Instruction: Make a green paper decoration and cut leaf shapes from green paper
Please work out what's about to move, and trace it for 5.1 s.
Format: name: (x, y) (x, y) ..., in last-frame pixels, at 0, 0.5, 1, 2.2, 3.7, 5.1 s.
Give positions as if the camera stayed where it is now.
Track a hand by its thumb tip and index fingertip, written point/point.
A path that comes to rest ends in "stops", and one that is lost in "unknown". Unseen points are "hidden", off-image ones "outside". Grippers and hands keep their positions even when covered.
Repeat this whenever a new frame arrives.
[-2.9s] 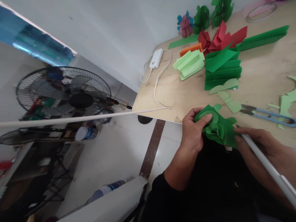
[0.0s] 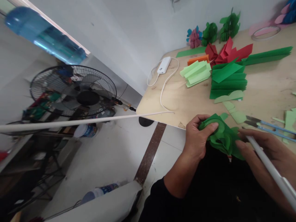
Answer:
green paper decoration: (222, 135) (223, 133) (225, 135) (226, 135) (227, 130) (221, 135)
white pen: (271, 169) (269, 168) (274, 167) (277, 171) (276, 167) (263, 172)
left hand: (220, 123)/(211, 120) (223, 124)/(215, 119) (226, 125)/(217, 121) (229, 129)/(217, 116) (229, 145)/(219, 136) (230, 144)/(217, 131)
right hand: (239, 143)/(240, 134) (232, 141)/(239, 130) (235, 141)/(241, 130) (238, 140)/(245, 130) (242, 136)/(253, 127) (233, 143)/(243, 133)

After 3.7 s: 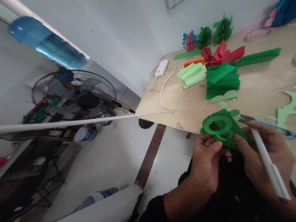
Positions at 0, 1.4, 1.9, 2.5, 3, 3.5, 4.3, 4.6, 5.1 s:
green paper decoration: (222, 128) (216, 133) (213, 132) stops
white pen: (268, 162) (257, 168) (250, 166) (267, 171) (259, 170) (256, 168) (254, 157) stops
left hand: (223, 142)/(214, 134) (223, 141)/(212, 129) (220, 139)/(209, 127) (216, 137)/(205, 128) (216, 138)/(204, 130) (217, 139)/(205, 129) (219, 139)/(207, 129) stops
right hand: (236, 133)/(247, 125) (228, 140)/(237, 131) (223, 140)/(232, 132) (238, 145)/(238, 135) (233, 152)/(233, 144) (228, 147)/(229, 144) (229, 143)/(229, 140) (230, 142)/(229, 140) (232, 143)/(231, 142)

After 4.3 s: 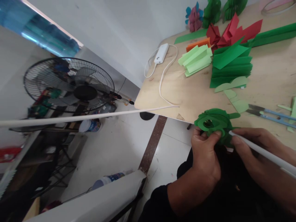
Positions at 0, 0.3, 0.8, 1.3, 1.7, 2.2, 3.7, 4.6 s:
white pen: (264, 152) (264, 151) (265, 152) (265, 158) (263, 167) (262, 173) (260, 177) (258, 179)
right hand: (235, 136)/(234, 133) (237, 135)/(235, 133) (238, 136)/(237, 135) (236, 140)/(235, 138) (231, 143)/(232, 140) (229, 147)/(230, 142) (229, 149)/(231, 145) (227, 149)/(228, 146)

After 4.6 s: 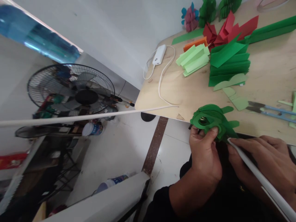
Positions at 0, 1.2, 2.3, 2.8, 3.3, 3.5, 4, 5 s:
green paper decoration: (213, 122) (214, 122) (214, 121) (212, 116) (211, 115) (213, 114) stops
white pen: (260, 177) (274, 161) (271, 165) (269, 162) (267, 159) (268, 160) (269, 163) (267, 160)
left hand: (221, 127)/(206, 117) (221, 126)/(207, 116) (221, 125)/(207, 117) (218, 120)/(205, 115) (217, 118)/(204, 114) stops
right hand: (228, 147)/(229, 144) (242, 134)/(241, 126) (233, 133)/(235, 132) unknown

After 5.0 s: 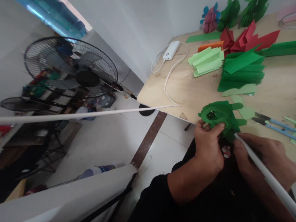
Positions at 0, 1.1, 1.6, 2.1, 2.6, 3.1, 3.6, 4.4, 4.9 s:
white pen: (265, 171) (264, 173) (263, 175) (263, 176) (262, 178) (263, 179) stops
right hand: (233, 140)/(234, 137) (232, 141)/(233, 138) (232, 143)/(234, 139) (230, 144)/(232, 140) (231, 145)/(232, 141) stops

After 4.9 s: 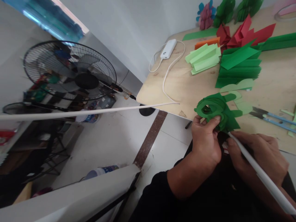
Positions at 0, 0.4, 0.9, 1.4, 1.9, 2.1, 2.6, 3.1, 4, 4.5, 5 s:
green paper decoration: (216, 111) (215, 111) (215, 112) (214, 112) (215, 112) (216, 113) (220, 115) (222, 117) (225, 122) (225, 120) (223, 119)
white pen: (260, 173) (259, 173) (258, 175) (255, 175) (266, 173) (280, 171) (272, 162) (272, 162) (269, 164) (267, 161) (263, 159)
left hand: (224, 117)/(209, 112) (223, 117)/(209, 113) (223, 117)/(207, 114) (222, 118)/(207, 113) (221, 117)/(207, 112) (223, 117)/(208, 112) (228, 119)/(212, 113) (230, 120)/(213, 114) (234, 128)/(216, 120) (231, 126)/(216, 119) (227, 124)/(213, 118)
right hand: (229, 141)/(232, 136) (228, 141)/(229, 137) (228, 142)/(229, 139) (225, 144)/(226, 140) (233, 145)/(231, 141) (249, 137)/(241, 131) (239, 129)/(241, 124) (236, 129)/(237, 127) (244, 132)/(245, 125) (243, 129)/(244, 122) (236, 128)/(240, 121)

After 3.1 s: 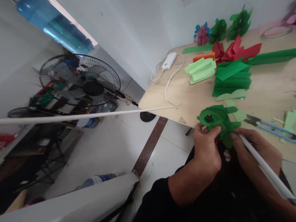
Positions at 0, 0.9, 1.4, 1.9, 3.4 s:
green paper decoration: (218, 123) (221, 128) (220, 127) (218, 125) (221, 129)
white pen: (265, 166) (262, 168) (260, 165) (256, 162) (266, 161)
left hand: (224, 126)/(210, 120) (228, 134)/(212, 126) (226, 132)/(212, 125) (222, 130)/(209, 124) (226, 134)/(211, 126)
right hand: (231, 134)/(233, 133) (238, 138)/(238, 131) (237, 135)/(238, 129) (231, 133)/(234, 127) (234, 129)/(237, 126)

